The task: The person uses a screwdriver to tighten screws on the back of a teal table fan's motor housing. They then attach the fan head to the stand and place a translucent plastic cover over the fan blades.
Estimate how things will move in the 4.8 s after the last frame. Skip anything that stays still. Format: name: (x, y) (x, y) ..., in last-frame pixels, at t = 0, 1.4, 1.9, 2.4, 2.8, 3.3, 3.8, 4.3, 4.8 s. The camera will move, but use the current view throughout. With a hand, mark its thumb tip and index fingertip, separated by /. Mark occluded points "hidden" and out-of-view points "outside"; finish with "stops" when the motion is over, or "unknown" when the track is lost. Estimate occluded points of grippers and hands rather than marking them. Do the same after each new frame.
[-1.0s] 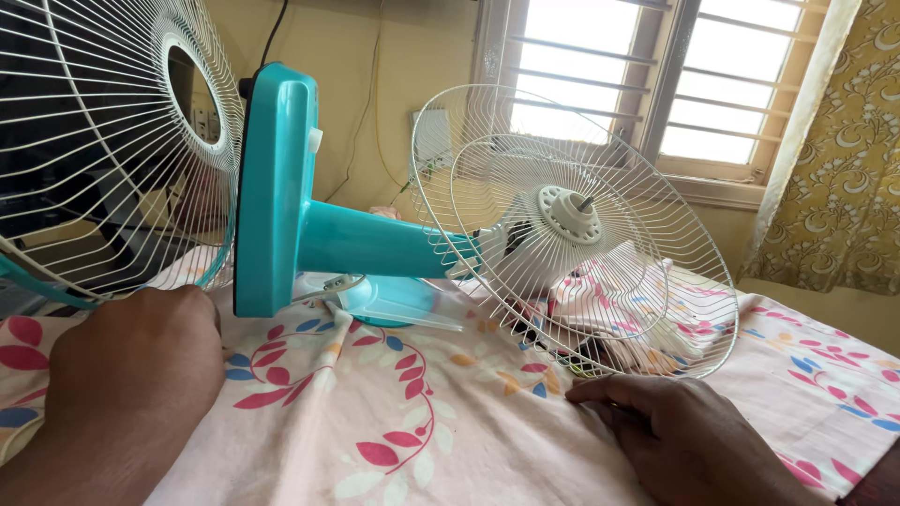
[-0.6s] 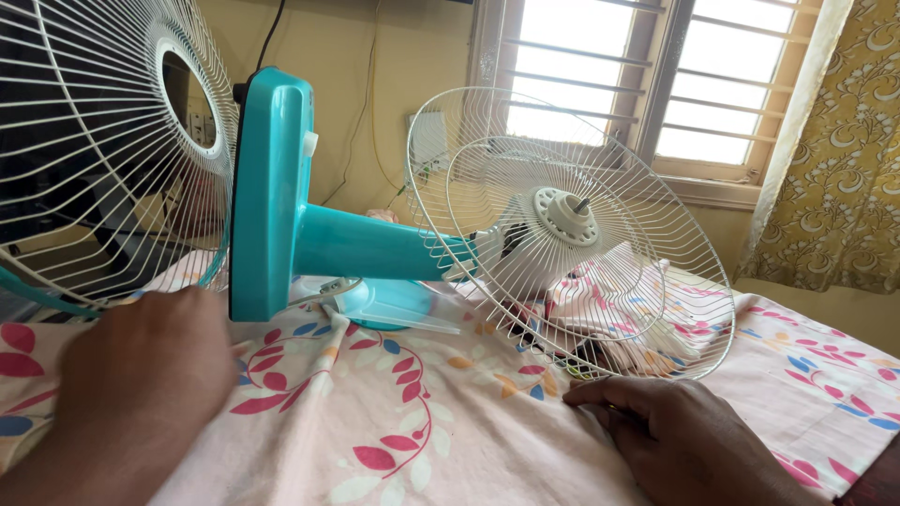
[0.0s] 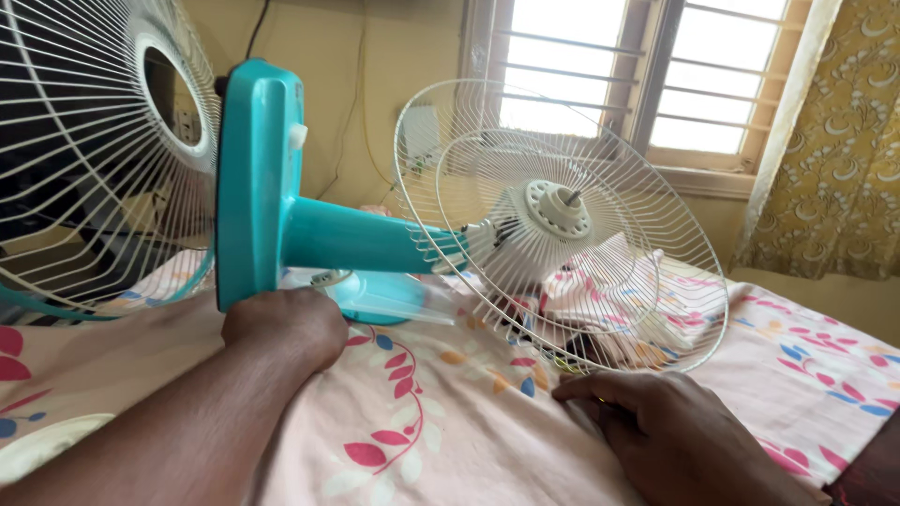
translucent plastic fan blade: (345, 288) (345, 288) (345, 288) (343, 295) (342, 296) (350, 265) (373, 330) (350, 281) (455, 12)
yellow screwdriver: hidden hidden (560, 405) (551, 421) (549, 422) (551, 413) (565, 431) stops
left hand: (316, 326)/(307, 326) (323, 317)/(326, 302) (323, 350)/(332, 342) (261, 313)/(258, 321) (208, 325)/(204, 333) (226, 241)/(225, 247) (181, 265)/(185, 269) (96, 195)/(51, 183) (93, 195)/(127, 169)
right hand: (591, 409)/(566, 391) (586, 412)/(562, 393) (600, 426)/(580, 398) (596, 442)/(569, 410) (581, 446)/(558, 410) (584, 422)/(552, 397) (577, 416)/(560, 387) (533, 316)/(522, 295) (787, 23)/(767, 37)

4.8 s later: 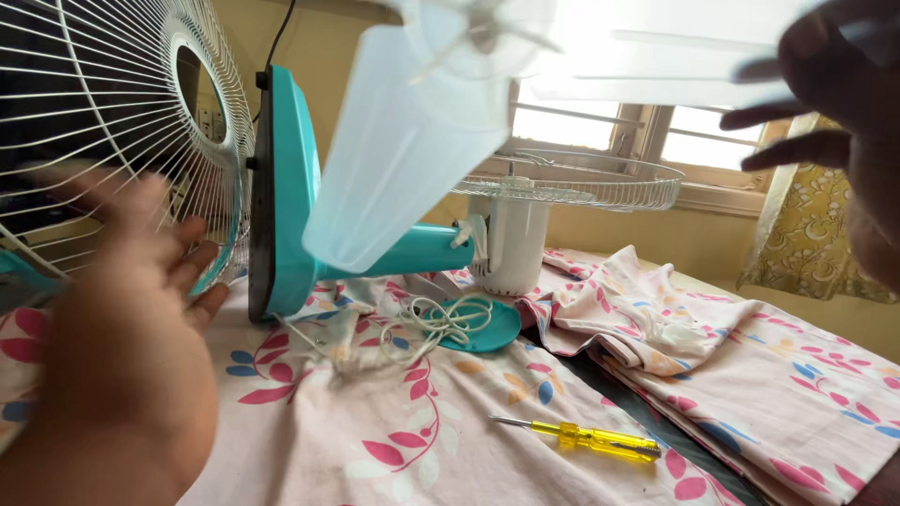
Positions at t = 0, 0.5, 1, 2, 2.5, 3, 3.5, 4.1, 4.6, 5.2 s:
translucent plastic fan blade: (478, 31) (772, 61) (669, 106) (584, 258) (599, 181) (592, 202) (590, 201) (575, 215) stops
teal table fan: (408, 249) (414, 257) (390, 268) (414, 263) stops
left hand: (133, 199)/(161, 175) (317, 244)/(261, 168) (290, 280)/(209, 227) (459, 293)/(493, 283) (522, 192)/(500, 168) (519, 241)/(513, 186) (529, 227)/(526, 177) (512, 233)/(514, 196) (510, 243)/(511, 210) (485, 211)/(494, 184)
right hand: (805, 49)/(785, 61) (848, 212)/(801, 207) (786, 273)/(794, 268) (687, 370)/(699, 291) (710, 251)/(698, 223) (684, 256)/(679, 219) (684, 251)/(681, 214) (664, 262)/(662, 228) (653, 281)/(660, 246) (645, 292)/(661, 246)

